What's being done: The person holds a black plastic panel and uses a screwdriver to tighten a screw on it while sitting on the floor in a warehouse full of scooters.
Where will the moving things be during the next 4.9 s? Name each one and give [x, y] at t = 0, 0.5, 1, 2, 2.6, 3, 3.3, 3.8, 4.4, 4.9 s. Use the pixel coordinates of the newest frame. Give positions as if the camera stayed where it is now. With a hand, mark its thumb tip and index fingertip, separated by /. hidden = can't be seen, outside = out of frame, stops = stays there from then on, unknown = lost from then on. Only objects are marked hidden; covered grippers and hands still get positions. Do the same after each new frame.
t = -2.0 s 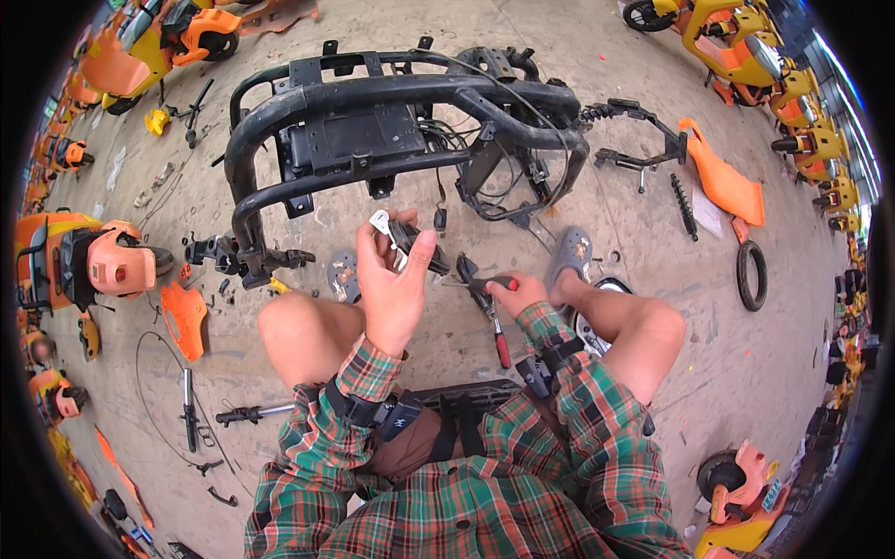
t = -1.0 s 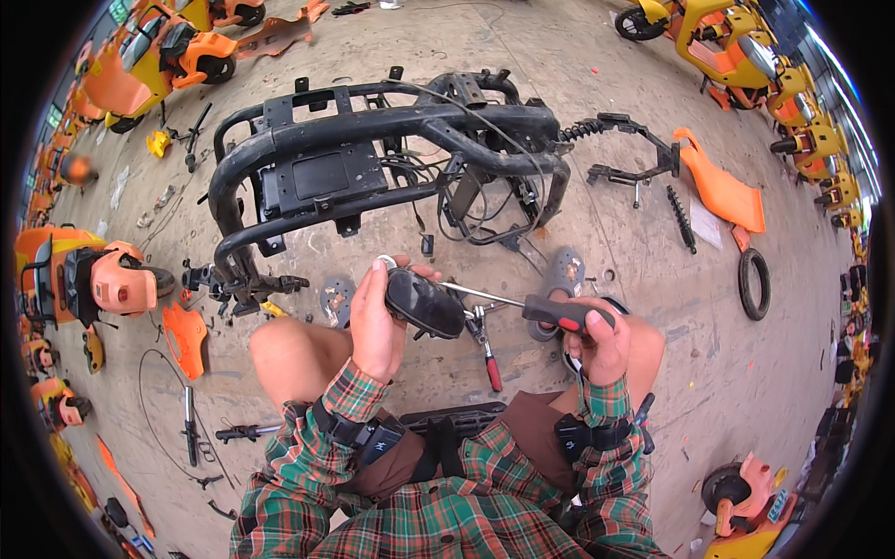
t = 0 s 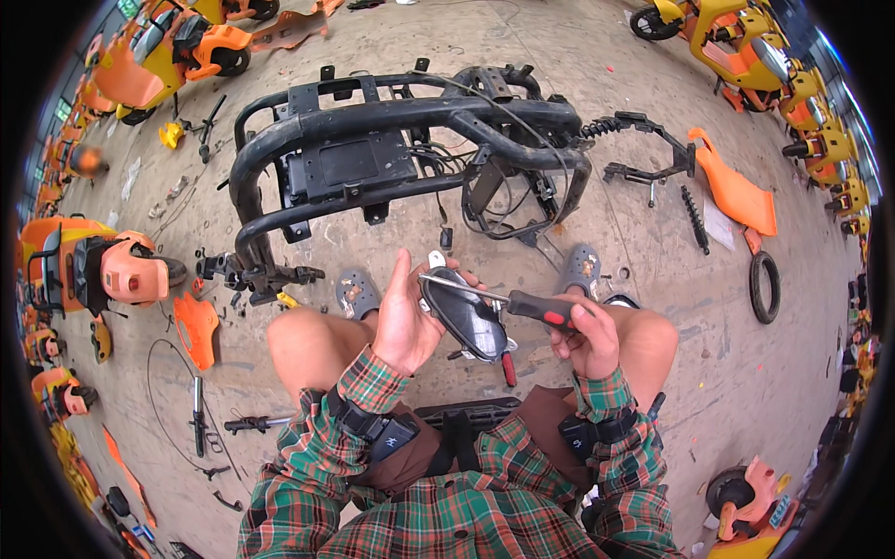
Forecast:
black oval plastic panel with white tabs: [463, 313] [460, 313] [455, 310] [440, 296] stops
left hand: [401, 250]/[455, 265] [401, 250]/[455, 265] [403, 252]/[450, 263] [413, 264]/[441, 252] [417, 270]/[437, 253] [421, 272]/[440, 253] [421, 273]/[439, 252] [427, 274]/[443, 251] [428, 275]/[445, 253] unknown
right hand: [581, 305]/[550, 301] [578, 309]/[552, 301] [580, 309]/[556, 301] [585, 327]/[584, 289] [581, 317]/[583, 285] [585, 316]/[588, 287] stops

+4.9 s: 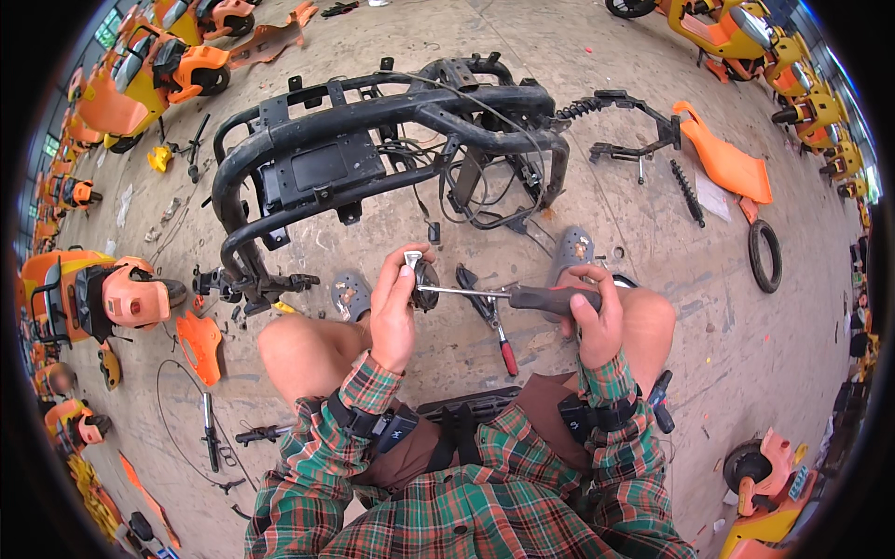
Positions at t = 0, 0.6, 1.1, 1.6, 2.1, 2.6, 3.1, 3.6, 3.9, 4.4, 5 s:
right hand: [572, 296]/[574, 270] [572, 302]/[574, 269] [572, 301]/[578, 270] [576, 297]/[577, 272] [574, 300]/[576, 271] [585, 295]/[586, 268] [585, 297]/[586, 267] [587, 290]/[581, 269] [580, 293]/[578, 274] [577, 295]/[578, 277] [570, 305]/[571, 290]

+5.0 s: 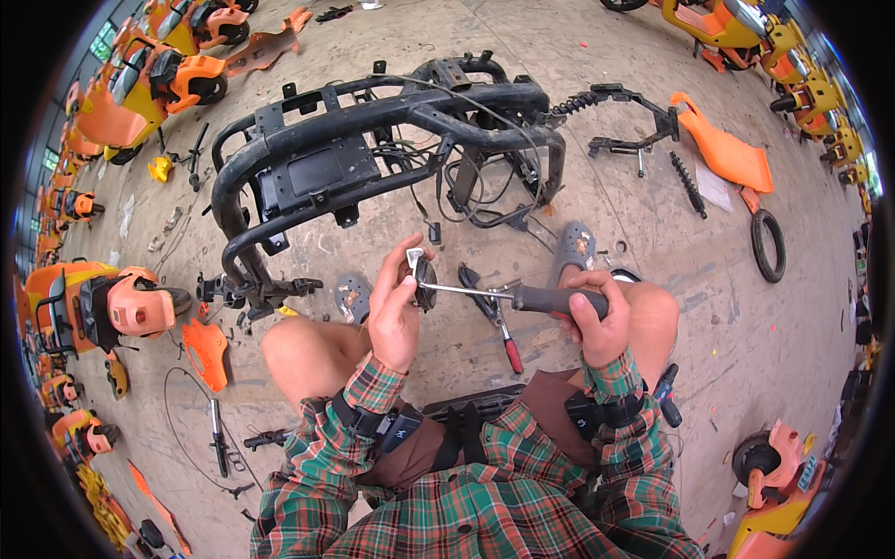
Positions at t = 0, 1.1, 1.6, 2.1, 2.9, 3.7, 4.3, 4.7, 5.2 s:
black oval plastic panel with white tabs: [425, 281] [442, 280] [420, 273] [403, 264] [413, 270] [413, 269] [406, 270] [392, 268] [426, 279]
screwdriver with black and red handle: [520, 296] [542, 276] [510, 296] [489, 336] [483, 339] [485, 334] [485, 329] [494, 291] [550, 301]
left hand: [410, 278]/[414, 234] [429, 258]/[426, 231] [394, 240]/[390, 226] [389, 243]/[378, 224] [391, 248]/[388, 229] [391, 247]/[389, 229] [386, 247]/[384, 230] [381, 244]/[367, 231] [371, 247]/[406, 229]
right hand: [570, 300]/[572, 285] [592, 271]/[587, 268] [536, 293]/[544, 282] [485, 341]/[499, 326] [480, 343]/[498, 337] [482, 337]/[500, 331] [486, 328]/[503, 324] [515, 278]/[520, 295] [596, 285]/[579, 317]

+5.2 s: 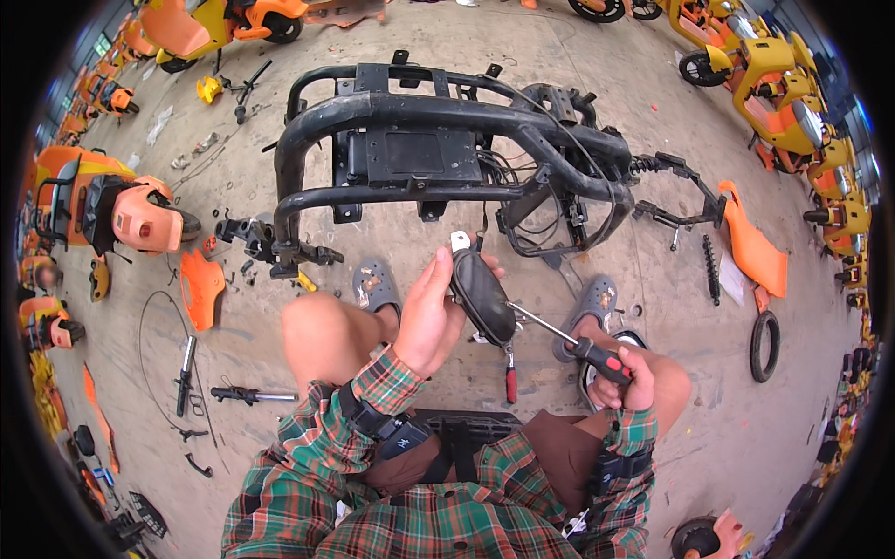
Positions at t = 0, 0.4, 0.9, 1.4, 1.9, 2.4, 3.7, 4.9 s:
black oval plastic panel with white tabs: [482, 295] [491, 297] [495, 292] [499, 270] [502, 273] [497, 272] [486, 287] [468, 312]
screwdriver with black and red handle: [580, 347] [559, 348] [557, 348] [535, 355] [530, 348] [529, 346] [536, 346] [544, 344]
left hand: [440, 248]/[474, 240] [450, 252]/[484, 244] [443, 250]/[483, 242] [440, 244]/[468, 227] [440, 244]/[472, 236] [433, 243]/[464, 235] [434, 245]/[461, 248] [478, 277]/[473, 262]
right hand: [626, 344]/[602, 369] [608, 348]/[581, 364] [593, 348]/[566, 373] [558, 359]/[541, 386] [558, 356]/[537, 383] [560, 355]/[535, 381] [577, 355]/[544, 376] [589, 355]/[555, 370]

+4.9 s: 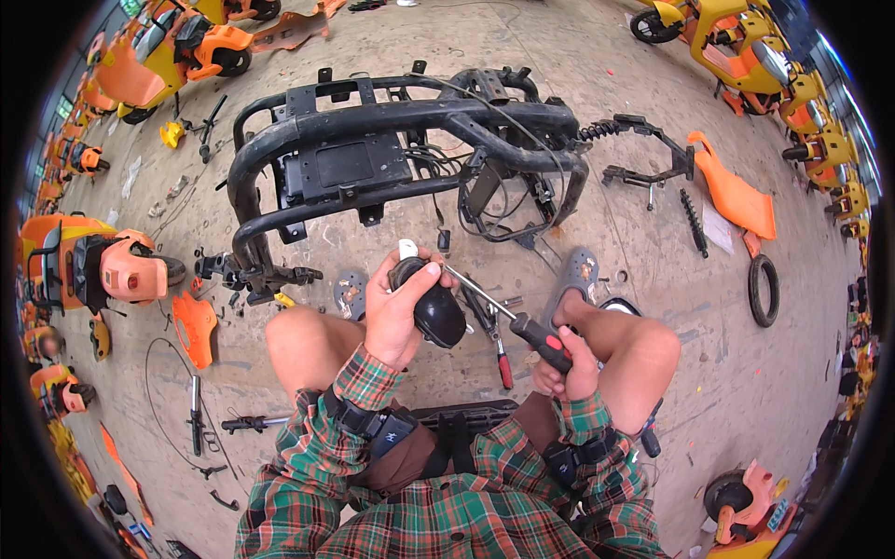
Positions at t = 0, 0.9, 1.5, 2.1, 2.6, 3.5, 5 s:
screwdriver with black and red handle: [520, 324] [559, 332] [561, 332] [559, 332] [558, 338] [560, 335] [526, 339]
left hand: [434, 268]/[429, 254] [458, 305]/[453, 285] [458, 307]/[455, 288] [456, 309]/[454, 289] [458, 307]/[453, 291] [457, 292]/[454, 285] [414, 261]/[441, 268]
right hand: [568, 329]/[536, 349] [627, 334]/[596, 329] [627, 329]/[595, 329] [625, 329]/[592, 329] [621, 343]/[597, 330] [621, 331]/[591, 329] [586, 336]/[564, 330]

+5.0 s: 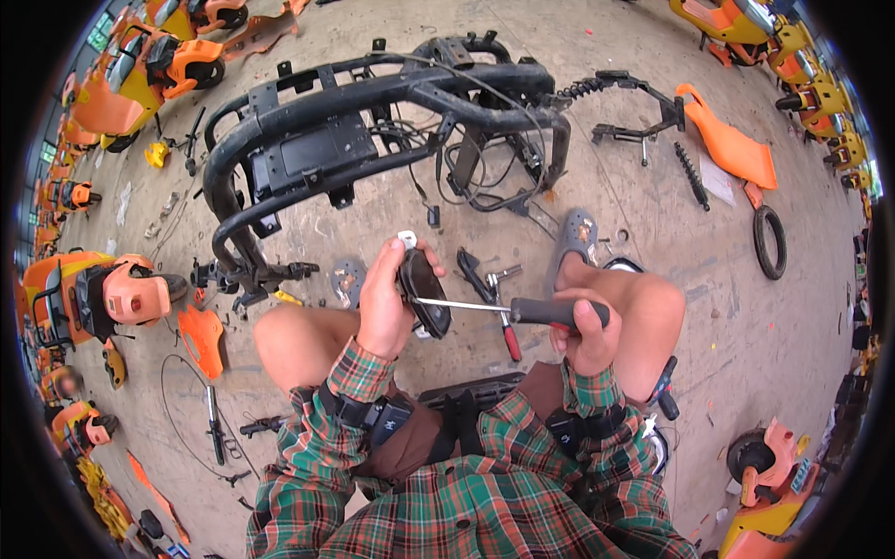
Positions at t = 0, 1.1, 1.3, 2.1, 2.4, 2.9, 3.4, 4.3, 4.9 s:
black oval plastic panel with white tabs: [424, 293] [406, 280] [403, 281] stops
screwdriver with black and red handle: [519, 310] [504, 303] [499, 305] [499, 305] [497, 306] [493, 309] stops
left hand: [394, 242]/[424, 246] [386, 245]/[407, 237] [386, 246]/[406, 238] [382, 248]/[401, 237] [380, 251]/[399, 237] stops
right hand: [581, 303]/[559, 298] [573, 298]/[565, 270] [561, 302]/[556, 277] [557, 306]/[559, 278] [554, 306]/[555, 279] [551, 315]/[549, 281] stops

